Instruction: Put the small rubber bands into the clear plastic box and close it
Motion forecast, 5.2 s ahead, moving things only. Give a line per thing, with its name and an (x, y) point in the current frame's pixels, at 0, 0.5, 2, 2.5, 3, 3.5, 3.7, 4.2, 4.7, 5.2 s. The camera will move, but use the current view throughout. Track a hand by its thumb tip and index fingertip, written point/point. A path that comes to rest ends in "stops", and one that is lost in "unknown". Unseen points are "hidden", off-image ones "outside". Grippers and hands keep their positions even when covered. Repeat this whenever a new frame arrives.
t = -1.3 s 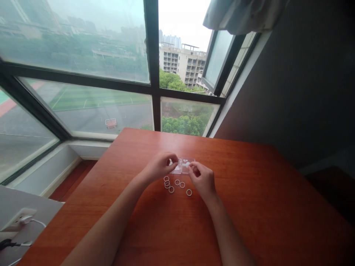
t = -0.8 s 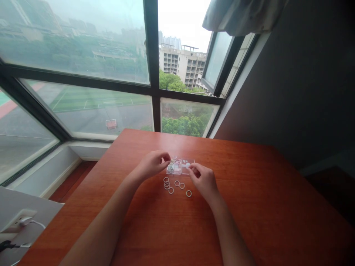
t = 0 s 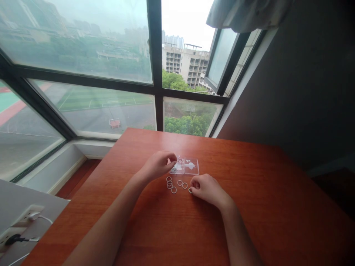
small white rubber band: (191, 190) (189, 171) hidden hidden hidden hidden hidden hidden hidden hidden
small white rubber band: (185, 185) (185, 185) (185, 185) (184, 186) (186, 171) (186, 170) (186, 170) (182, 166) hidden hidden
left hand: (175, 162)/(176, 165) (186, 169)/(183, 171) (170, 161)/(171, 163) (172, 162)/(173, 165) (182, 167)/(181, 171) (184, 171)/(184, 173) (184, 172)/(184, 174) (178, 167)/(180, 168) (176, 165)/(178, 166) (172, 161)/(176, 161)
right hand: (194, 189)/(193, 192) (193, 171)/(192, 173) (190, 177)/(188, 177) (187, 185)/(185, 187) (188, 174)/(187, 175) (189, 171)/(188, 172) (189, 171)/(188, 173) (187, 173)/(185, 173) (187, 173)/(185, 174) (182, 182)/(182, 184)

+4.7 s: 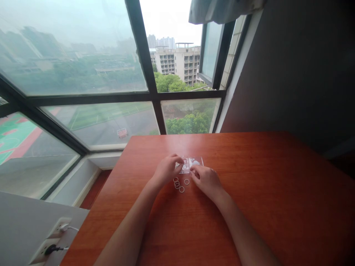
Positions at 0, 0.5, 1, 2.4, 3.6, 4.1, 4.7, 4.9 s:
small white rubber band: (187, 181) (187, 181) (190, 169) hidden hidden hidden hidden hidden
small white rubber band: (182, 189) (182, 189) (182, 189) (181, 189) (190, 162) (189, 164) hidden hidden
right hand: (193, 172)/(191, 172) (189, 181)/(190, 182) (192, 171)/(192, 171) (182, 187)/(185, 186) (191, 164)/(191, 165) (192, 168)/(191, 168) (191, 168)/(190, 168) (189, 172)/(187, 171)

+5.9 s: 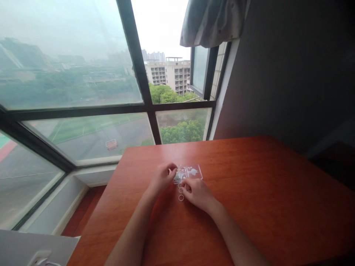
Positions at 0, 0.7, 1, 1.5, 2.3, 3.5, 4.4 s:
small white rubber band: (181, 198) (181, 198) (181, 198) (181, 198) (181, 198) (181, 198) (189, 175)
small white rubber band: (181, 190) (189, 173) hidden hidden hidden hidden hidden
small white rubber band: (180, 186) (180, 186) (180, 186) (181, 185) (187, 176) hidden hidden
left hand: (175, 170)/(177, 171) (185, 175)/(186, 177) (181, 173)/(182, 175) (175, 169)/(177, 170) (183, 172)/(183, 175) (178, 170)/(178, 172) (188, 177)/(189, 180)
right hand: (184, 189)/(183, 189) (191, 174)/(191, 175) (193, 173)/(192, 175) (185, 187)/(182, 187) (189, 179)/(187, 179) (185, 191)/(182, 193) (191, 177)/(189, 178)

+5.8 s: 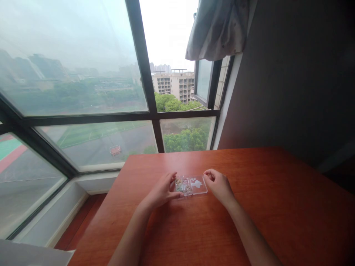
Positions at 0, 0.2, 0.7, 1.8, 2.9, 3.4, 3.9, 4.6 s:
right hand: (205, 175)/(205, 178) (208, 177)/(207, 178) (204, 181)/(203, 179) (190, 193)/(186, 183) stops

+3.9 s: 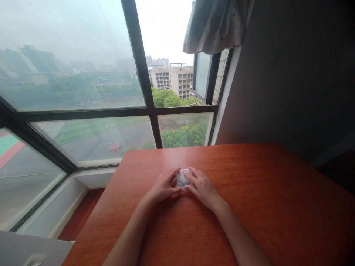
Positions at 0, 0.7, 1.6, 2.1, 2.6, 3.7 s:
clear plastic box: (185, 179) (184, 179) (185, 178) (186, 174) (216, 163) (216, 164)
left hand: (182, 191)/(181, 169) (182, 191)/(182, 170) (182, 190)/(182, 171) (180, 186)/(181, 169) (179, 181)/(182, 173) (178, 180)/(182, 177)
right hand: (187, 186)/(183, 174) (186, 186)/(183, 176) (187, 186)/(184, 176) (188, 185)/(191, 176) (214, 168)/(219, 166) (205, 168)/(204, 174)

